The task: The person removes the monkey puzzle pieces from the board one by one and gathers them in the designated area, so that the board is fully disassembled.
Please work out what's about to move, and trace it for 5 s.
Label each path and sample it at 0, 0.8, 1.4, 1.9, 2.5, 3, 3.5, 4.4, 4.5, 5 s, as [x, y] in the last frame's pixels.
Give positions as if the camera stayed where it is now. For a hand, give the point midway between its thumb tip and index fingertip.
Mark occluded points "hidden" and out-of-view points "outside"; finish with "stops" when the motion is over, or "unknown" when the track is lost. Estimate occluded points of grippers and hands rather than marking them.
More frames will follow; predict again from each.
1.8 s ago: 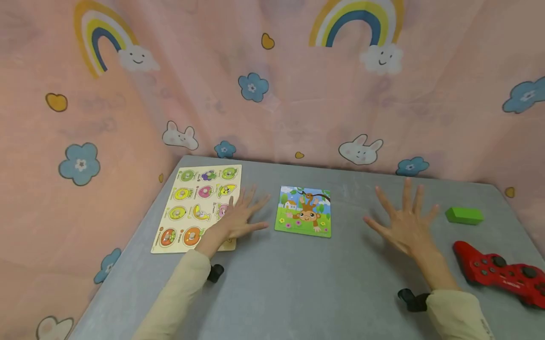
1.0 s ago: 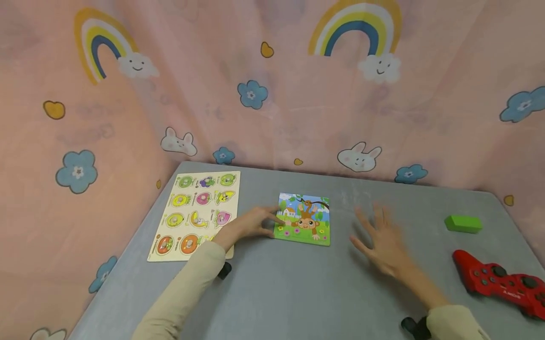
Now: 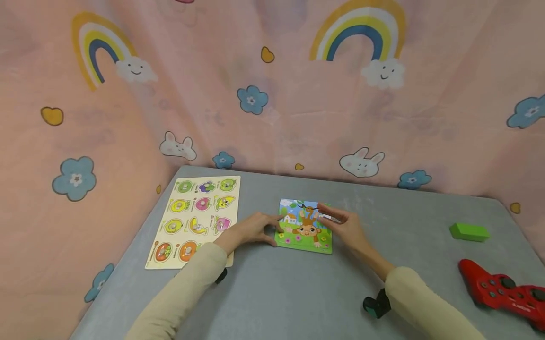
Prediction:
right hand: [326, 211] [308, 204] [299, 207] [296, 209] [294, 209] [294, 210] [294, 210] [297, 209] [297, 208] [305, 206]

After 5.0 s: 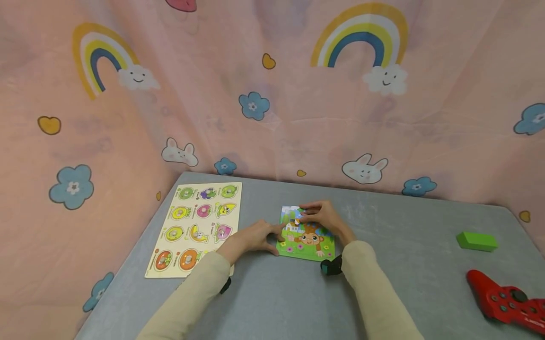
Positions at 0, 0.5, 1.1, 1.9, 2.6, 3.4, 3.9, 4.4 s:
sky and leaves corner puzzle piece: [296, 214] [308, 214] [327, 215] [344, 218] stops
right hand: [307, 213] [318, 211] [338, 212] [355, 215] [355, 216] [358, 212] [344, 212] [325, 214]

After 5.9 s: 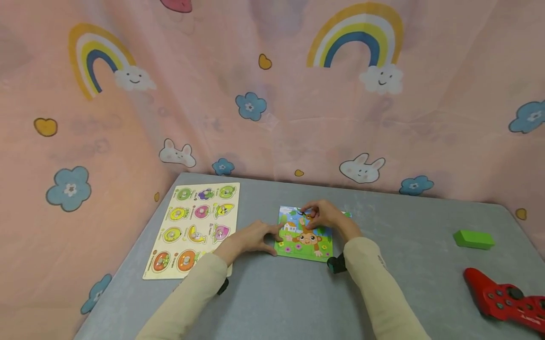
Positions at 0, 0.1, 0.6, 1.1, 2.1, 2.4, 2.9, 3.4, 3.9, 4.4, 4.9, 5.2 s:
monkey tail puzzle piece: [304, 215] [304, 216] [304, 216] [307, 217] [311, 218] [311, 218] [316, 211] [331, 213] [344, 221] [354, 220] [362, 221] [365, 221]
right hand: [311, 219] [311, 219] [310, 219] [312, 217] [315, 217] [315, 216] [324, 211] [340, 212] [353, 219] [363, 220] [374, 219] [376, 218]

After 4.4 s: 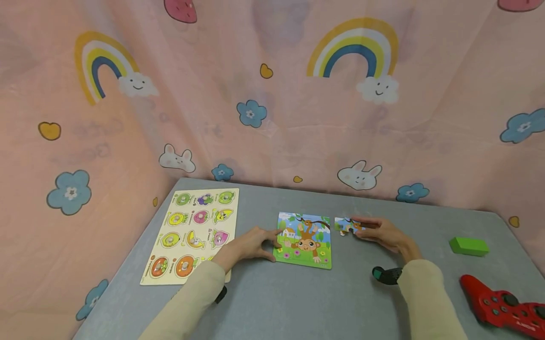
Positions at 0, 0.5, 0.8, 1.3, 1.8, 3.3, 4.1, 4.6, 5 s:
monkey tail puzzle piece: [352, 226] [360, 226] [363, 226] [366, 226] stops
right hand: [361, 226] [372, 225] [374, 224] [374, 225] [373, 225] [367, 219] [336, 222] [330, 226] [330, 228]

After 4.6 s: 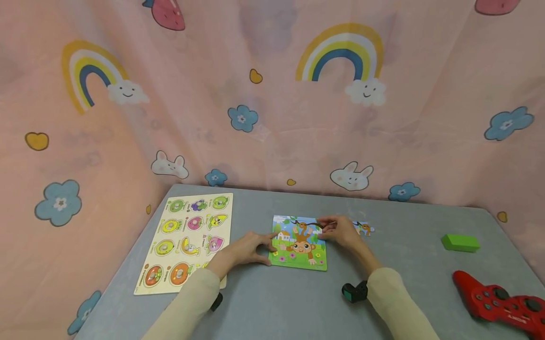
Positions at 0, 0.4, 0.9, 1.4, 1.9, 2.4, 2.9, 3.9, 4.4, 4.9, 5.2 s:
tree branch corner puzzle piece: [317, 227] [317, 227] [316, 227] [316, 227] [315, 229] [315, 227] [316, 227] [314, 226] [314, 228] [321, 229] [329, 229]

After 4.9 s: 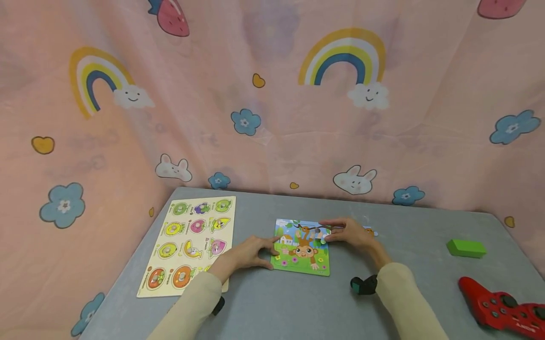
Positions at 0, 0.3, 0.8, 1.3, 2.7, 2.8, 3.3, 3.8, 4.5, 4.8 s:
tree branch corner puzzle piece: [324, 232] [331, 233] [347, 232] [365, 233] [388, 234] stops
right hand: [328, 230] [337, 230] [353, 228] [372, 229] [393, 232] [393, 231] [392, 227] [361, 235] [305, 243] [296, 241]

